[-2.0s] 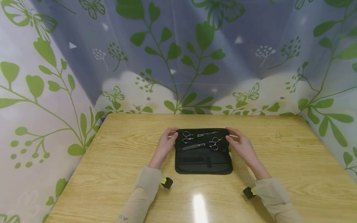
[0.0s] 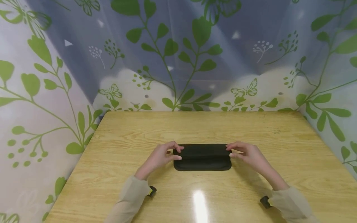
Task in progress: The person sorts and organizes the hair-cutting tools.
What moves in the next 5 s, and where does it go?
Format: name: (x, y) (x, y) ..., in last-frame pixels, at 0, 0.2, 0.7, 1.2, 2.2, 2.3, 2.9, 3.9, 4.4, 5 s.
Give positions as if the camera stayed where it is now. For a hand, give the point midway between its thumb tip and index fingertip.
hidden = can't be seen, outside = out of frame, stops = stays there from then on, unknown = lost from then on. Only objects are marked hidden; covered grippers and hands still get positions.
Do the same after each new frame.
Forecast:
left hand: (181, 154) (181, 157) (183, 160) (199, 154) stops
right hand: (226, 151) (225, 154) (223, 153) (227, 147) (233, 151) (233, 152) (228, 151) (232, 155) (232, 158) (232, 160)

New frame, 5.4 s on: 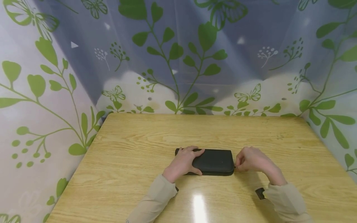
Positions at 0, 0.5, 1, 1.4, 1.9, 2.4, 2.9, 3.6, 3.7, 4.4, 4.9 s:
right hand: (235, 166) (234, 168) (232, 170) (229, 172) (228, 172) (227, 173) (223, 173) (216, 173) (216, 173) (212, 173) (208, 172)

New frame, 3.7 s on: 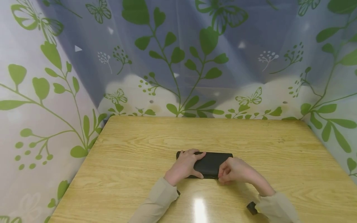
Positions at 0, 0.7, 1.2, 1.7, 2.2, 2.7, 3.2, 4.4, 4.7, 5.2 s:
right hand: (217, 176) (213, 176) (210, 175) (207, 175) (205, 175) (207, 176) (207, 173) (208, 163) stops

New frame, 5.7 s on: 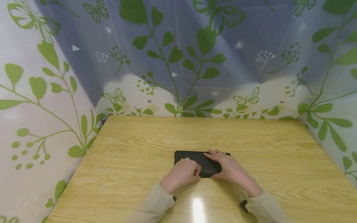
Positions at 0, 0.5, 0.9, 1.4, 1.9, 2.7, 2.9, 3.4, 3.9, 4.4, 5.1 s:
left hand: (196, 175) (195, 175) (194, 174) (192, 175) (190, 175) (183, 174) (182, 174) (178, 173) (176, 172) (174, 169) (171, 166)

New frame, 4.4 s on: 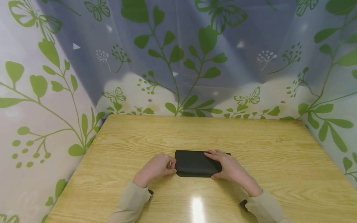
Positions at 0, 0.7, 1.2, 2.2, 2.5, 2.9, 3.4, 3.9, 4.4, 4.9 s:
left hand: (174, 168) (171, 165) (172, 164) (171, 160) (172, 158) (172, 157) (172, 155) (172, 154) (173, 153) (175, 152)

